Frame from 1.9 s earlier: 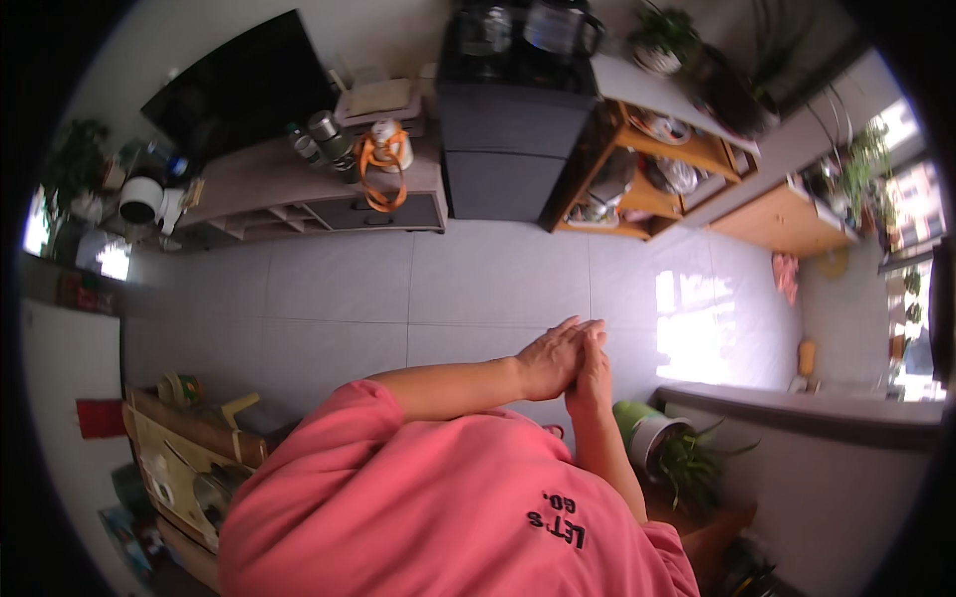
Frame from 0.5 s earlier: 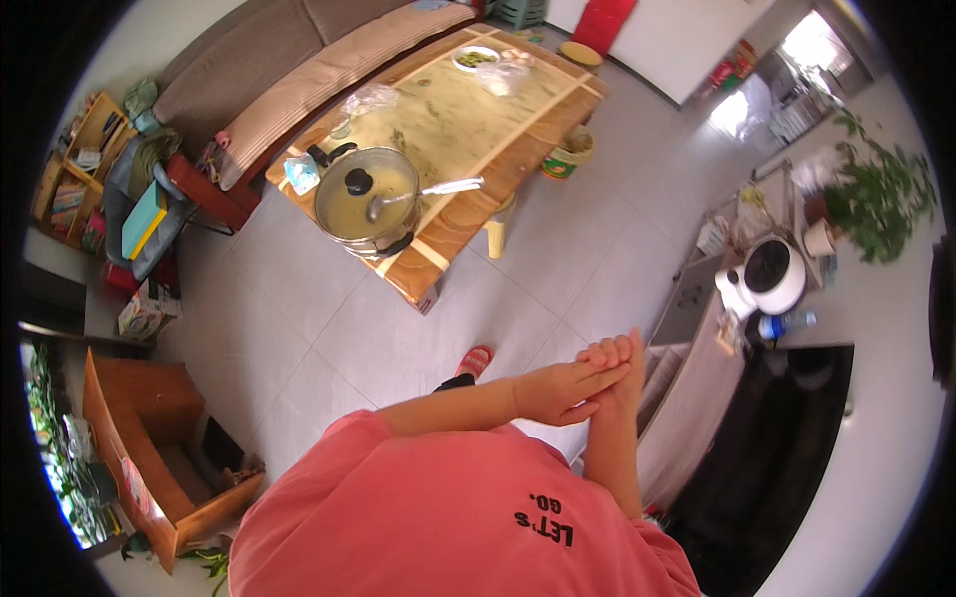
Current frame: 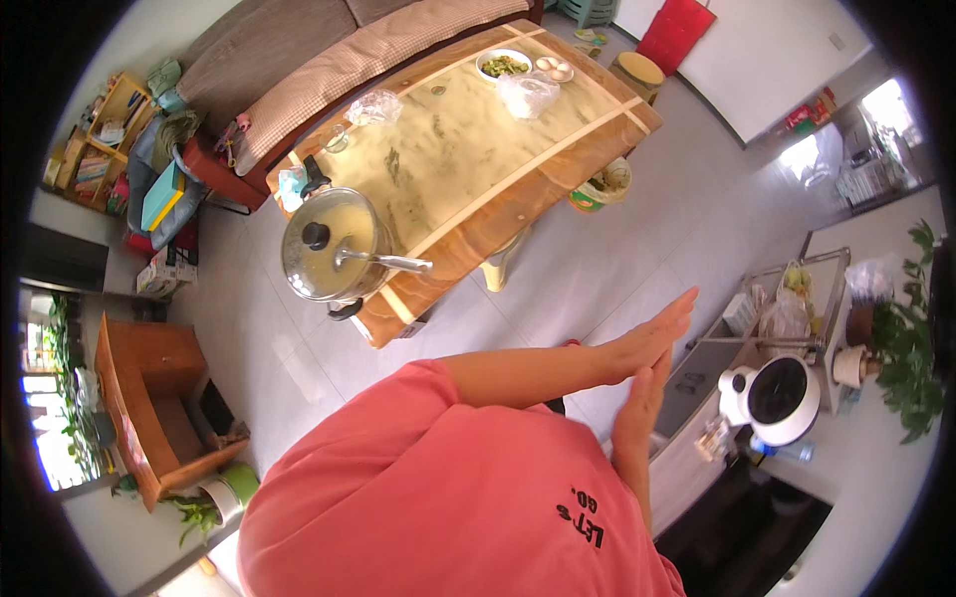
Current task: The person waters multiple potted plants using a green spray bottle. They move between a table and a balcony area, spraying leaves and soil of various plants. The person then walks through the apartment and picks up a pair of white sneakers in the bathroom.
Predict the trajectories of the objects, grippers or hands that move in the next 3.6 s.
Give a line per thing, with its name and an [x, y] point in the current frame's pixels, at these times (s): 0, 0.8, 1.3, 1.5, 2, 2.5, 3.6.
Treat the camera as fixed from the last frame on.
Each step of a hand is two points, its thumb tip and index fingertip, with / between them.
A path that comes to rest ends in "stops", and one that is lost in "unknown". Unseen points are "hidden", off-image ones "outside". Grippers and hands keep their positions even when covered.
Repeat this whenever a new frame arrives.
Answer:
left hand: [685, 321]/[689, 292] [683, 187]/[672, 173] [765, 154]/[763, 148] [754, 141]/[746, 139] [684, 107]/[680, 111] [782, 110]/[778, 111] [820, 124]/[815, 124]
right hand: [664, 370]/[668, 334] [838, 191]/[825, 177] [782, 226]/[781, 230] [798, 182]/[798, 184] [809, 182]/[809, 186] [816, 202]/[813, 207] [838, 223]/[836, 226]

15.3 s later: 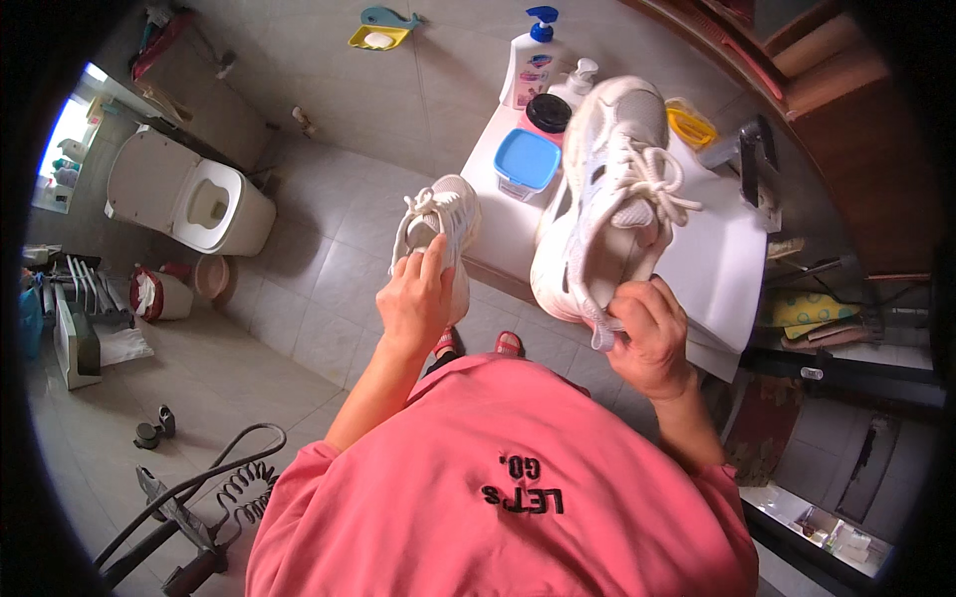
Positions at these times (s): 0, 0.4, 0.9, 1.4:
white lace-up sneaker: [438, 236] [468, 215] [496, 214] hidden
white lace-up sneaker: [609, 201] [632, 230] [633, 202] [442, 134]
left hand: [446, 271]/[441, 236] [519, 260]/[517, 230] [526, 273]/[525, 245] [434, 177]/[472, 181]
right hand: [615, 327]/[614, 311] [644, 348]/[643, 334] [659, 324]/[662, 317] [498, 246]/[496, 233]

